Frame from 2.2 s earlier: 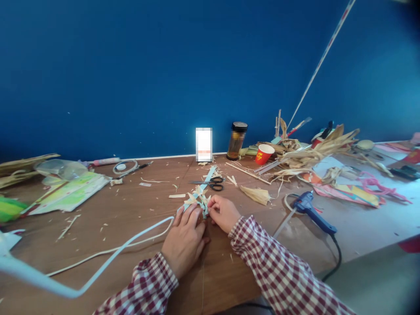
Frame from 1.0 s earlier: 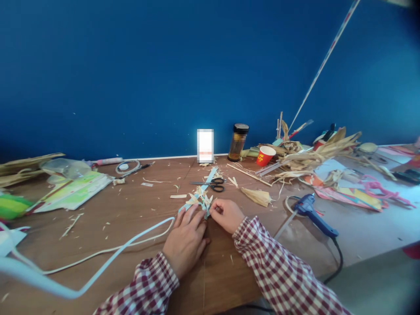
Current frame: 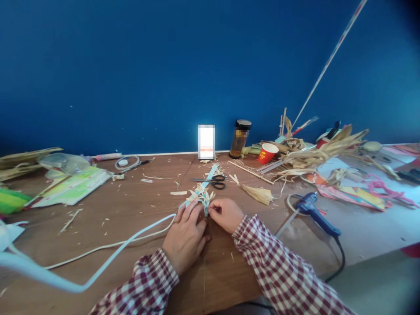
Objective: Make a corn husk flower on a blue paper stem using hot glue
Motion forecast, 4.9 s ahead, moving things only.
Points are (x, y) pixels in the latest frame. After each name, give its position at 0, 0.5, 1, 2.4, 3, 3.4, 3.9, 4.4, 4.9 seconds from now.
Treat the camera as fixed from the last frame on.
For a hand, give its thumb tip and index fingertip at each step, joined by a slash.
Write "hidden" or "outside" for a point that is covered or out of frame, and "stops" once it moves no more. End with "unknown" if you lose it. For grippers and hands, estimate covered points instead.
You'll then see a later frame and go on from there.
right hand: (209, 209)/(208, 214) (213, 204)/(208, 209) (213, 212)/(207, 213) (215, 211)/(208, 211) (218, 211)/(209, 211) (211, 210)/(205, 205) (209, 212)/(207, 207) (208, 211)/(208, 206) (208, 210)/(210, 207)

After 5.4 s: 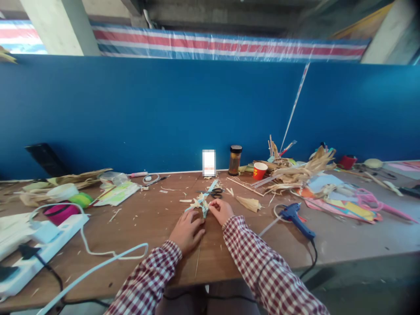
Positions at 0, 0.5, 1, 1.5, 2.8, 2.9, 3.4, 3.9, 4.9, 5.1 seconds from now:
left hand: (202, 229)/(206, 221) (203, 229)/(205, 220) (192, 232)/(197, 228) (197, 266)/(200, 264) (197, 275)/(201, 274) (199, 274)/(202, 273) (202, 280)/(197, 265) (212, 284)/(213, 272) (201, 228)/(203, 227) (205, 230)/(207, 224)
right hand: (210, 207)/(209, 207) (212, 211)/(207, 208) (216, 214)/(210, 213) (200, 267)/(193, 256) (209, 276)/(206, 275) (205, 281)/(200, 276) (210, 279)/(207, 286) (208, 274)/(213, 285) (299, 222)/(300, 219) unknown

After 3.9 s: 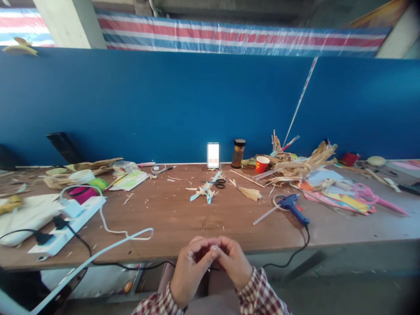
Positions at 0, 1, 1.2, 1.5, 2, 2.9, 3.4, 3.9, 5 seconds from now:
blue hot glue gun: (291, 204) (291, 205) (292, 202) (295, 198) (308, 189) (250, 190) (232, 187) (228, 192) (236, 195)
left hand: (215, 252)/(216, 244) (205, 212)/(207, 212) (209, 214)/(211, 209) (208, 214)/(210, 212) (208, 214)/(209, 212) (211, 212)/(210, 201) (211, 210)/(211, 199) (212, 212)/(212, 203) (201, 207)/(200, 210)
right hand: (213, 244)/(216, 254) (295, 211)/(296, 208) unknown

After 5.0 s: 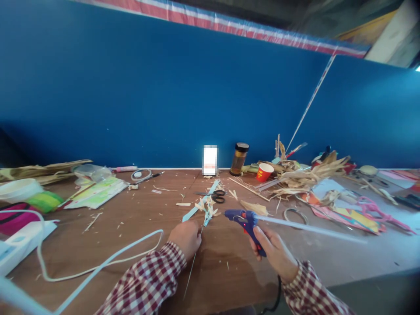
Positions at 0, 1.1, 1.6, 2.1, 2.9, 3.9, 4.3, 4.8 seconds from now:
corn husk flower with blue paper stem: (208, 209) (215, 213) (212, 211) (222, 210) stops
blue hot glue gun: (246, 220) (253, 230) (236, 224) (235, 221) (240, 215) (235, 219) stops
left hand: (198, 232)/(196, 235) (205, 239)/(205, 241) (209, 241)/(209, 244) (215, 251)/(215, 249) (220, 260)/(223, 249) stops
right hand: (254, 228)/(251, 242) (263, 238)/(262, 258) (241, 230)/(243, 245) (241, 228)/(246, 242) (248, 216)/(250, 230) (241, 219)/(250, 234) stops

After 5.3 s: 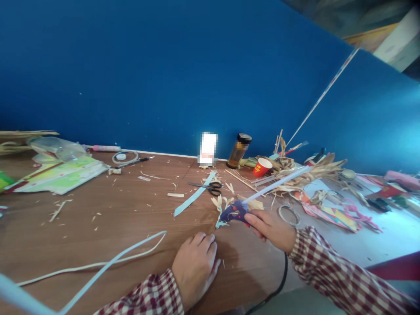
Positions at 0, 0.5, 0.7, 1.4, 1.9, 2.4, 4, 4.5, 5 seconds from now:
blue hot glue gun: (236, 213) (234, 214) (232, 217) (235, 218) (234, 221) (235, 223) (301, 218) stops
left hand: (217, 258)/(218, 246) (217, 259)/(218, 246) (217, 258)/(218, 246) (217, 258)/(218, 246) (216, 258)/(218, 246) (216, 258)/(218, 246) (213, 238)/(214, 236) (218, 222)/(219, 225) (221, 230)/(223, 231)
right hand: (244, 215)/(254, 231) (241, 216)/(249, 232) (241, 217)/(251, 235) (244, 220)/(252, 237) (243, 223)/(251, 238) (244, 224)/(251, 240) unknown

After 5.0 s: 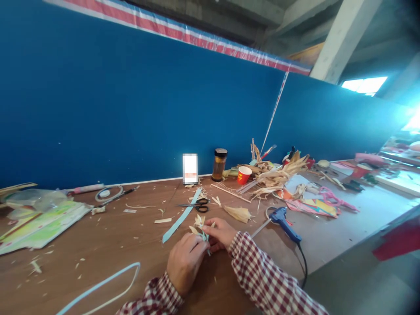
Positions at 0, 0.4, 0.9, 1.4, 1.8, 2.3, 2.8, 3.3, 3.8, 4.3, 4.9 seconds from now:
corn husk flower with blue paper stem: (201, 228) (204, 222) (202, 220) (204, 220) (204, 220) (205, 219) (203, 218) (196, 215) (196, 215) (195, 216) (199, 218)
left hand: (205, 246)/(209, 248) (200, 240)/(199, 232) (201, 237)/(202, 239) (202, 234)/(199, 240) (201, 234)/(196, 240) (202, 233)/(196, 232) (202, 233)/(198, 225) (196, 227)/(188, 220) (195, 229)/(190, 220) (196, 231)/(192, 222) (199, 229)/(195, 226)
right hand: (202, 226)/(205, 224) (200, 221)/(205, 212) (199, 225)/(205, 215) (202, 224)/(208, 213) (202, 224)/(208, 213) (202, 223)/(209, 212) (202, 223)/(208, 209) (195, 230)/(199, 230) (197, 231)/(199, 231) (196, 233)/(199, 232) (199, 224)/(196, 232)

